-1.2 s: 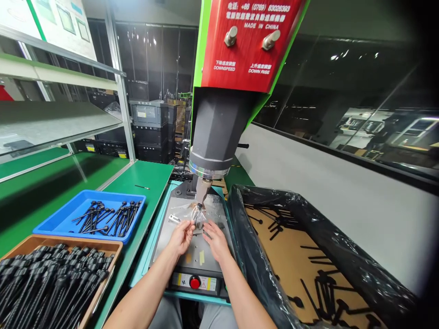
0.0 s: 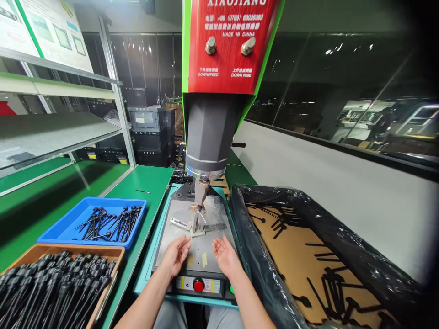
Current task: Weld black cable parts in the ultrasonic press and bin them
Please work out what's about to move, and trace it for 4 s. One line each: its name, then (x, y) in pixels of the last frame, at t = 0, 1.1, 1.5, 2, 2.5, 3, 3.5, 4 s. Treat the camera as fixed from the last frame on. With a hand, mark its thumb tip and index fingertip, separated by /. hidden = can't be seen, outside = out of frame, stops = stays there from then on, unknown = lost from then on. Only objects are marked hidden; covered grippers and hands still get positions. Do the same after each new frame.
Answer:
black cable part: (197, 216) (197, 216) (197, 216) (197, 216) (197, 216) (196, 213) (196, 211) (200, 267)
clear plastic film: (200, 216) (200, 216) (200, 216) (200, 216) (194, 219) (191, 214) (191, 212) (194, 221)
left hand: (185, 238)/(183, 237) (162, 278)/(155, 264) (164, 267)/(160, 257) (193, 227)/(193, 228) (185, 221)/(183, 223) (187, 214)/(184, 215) (186, 211)/(184, 212) (181, 225)/(178, 225)
right hand: (222, 235)/(219, 240) (238, 289)/(247, 274) (237, 290)/(247, 273) (238, 291)/(247, 274) (207, 259)/(204, 251) (199, 214)/(203, 207) (199, 208)/(200, 204) (206, 251)/(206, 248)

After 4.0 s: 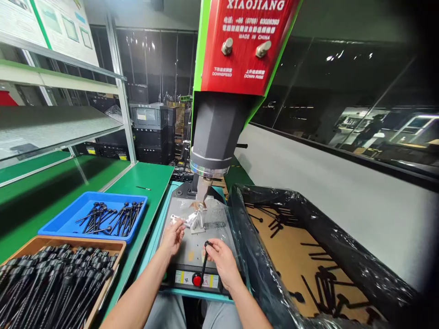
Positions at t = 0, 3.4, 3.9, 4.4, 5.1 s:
small black cap: hidden hidden (183, 264) (190, 257) (194, 259)
left hand: (183, 220)/(179, 221) (78, 295)/(76, 283) (188, 265)/(185, 262) (189, 257)/(187, 255) (193, 259)/(191, 257)

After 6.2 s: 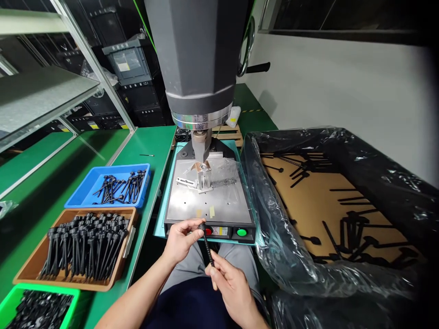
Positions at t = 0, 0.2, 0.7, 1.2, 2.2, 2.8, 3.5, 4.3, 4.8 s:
clear plastic film: (205, 173) (205, 173) (205, 173) (205, 173) (205, 173) (197, 179) (196, 174) (192, 174) (196, 170)
black cable part: (207, 246) (207, 246) (216, 259) (216, 256) (213, 237) (197, 203) (210, 170) (199, 172) (200, 175)
small black cap: (202, 226) (202, 227) (214, 245) (212, 244) hidden hidden hidden hidden hidden
left hand: (203, 231)/(203, 222) (203, 233)/(202, 226) (209, 248)/(209, 239) (212, 249)/(213, 241) (194, 189)/(198, 190) (185, 184)/(183, 184) (175, 175)/(172, 178) stops
right hand: (212, 265)/(205, 251) (213, 267)/(205, 251) (214, 258)/(209, 270) (214, 252)/(216, 269) (210, 215)/(209, 211) (196, 191)/(197, 186) (206, 172)/(207, 165) (199, 168)/(200, 162) (207, 179)/(210, 167)

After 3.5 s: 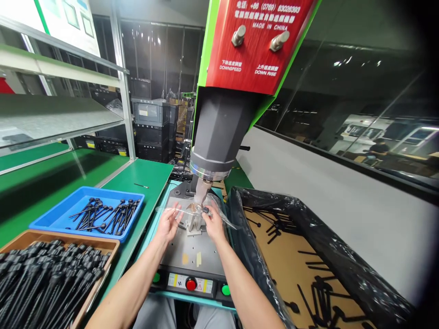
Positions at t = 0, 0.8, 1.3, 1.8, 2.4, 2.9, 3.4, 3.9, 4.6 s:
clear plastic film: (192, 213) (188, 213) (192, 209) (197, 202) (197, 207) (194, 209) (192, 209) (192, 211) (195, 212)
black cable part: (206, 211) (197, 212) (196, 215) stops
left hand: (175, 210)/(172, 212) (175, 208)/(171, 211) (173, 206)/(169, 210) (176, 202)/(172, 205) (181, 206)/(179, 208) (182, 208)/(181, 209) (182, 211)/(183, 209) (182, 215)/(182, 214) (156, 272)/(148, 258)
right hand: (204, 213)/(204, 206) (198, 208)/(198, 203) (203, 220)/(205, 209) (227, 202)/(220, 200) (226, 211)/(217, 208) (224, 213)/(216, 210) (223, 214)/(214, 214) (225, 219)/(214, 220) (229, 287)/(238, 276)

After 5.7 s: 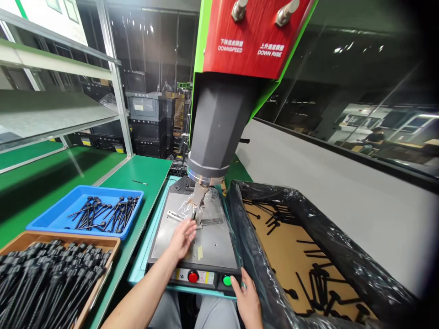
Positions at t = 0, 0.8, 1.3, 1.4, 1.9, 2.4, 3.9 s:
black cable part: (194, 212) (194, 214) (199, 202) (200, 203) (198, 246) (206, 250) hidden
left hand: (190, 221)/(190, 220) (186, 208)/(183, 209) (187, 206)/(185, 206) (187, 205)/(185, 205) (183, 212)/(180, 213) (205, 260)/(202, 248) (3, 293)/(7, 287)

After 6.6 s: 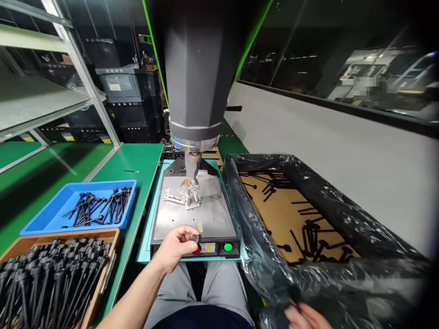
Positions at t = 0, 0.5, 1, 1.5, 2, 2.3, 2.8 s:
small black cap: (195, 239) (203, 252) (204, 248) (202, 246) stops
left hand: (198, 247)/(197, 236) (204, 257)/(204, 247) (203, 250)/(203, 245) (202, 250)/(199, 245) (204, 249)/(200, 244) (202, 250)/(198, 247) (202, 246)/(198, 242)

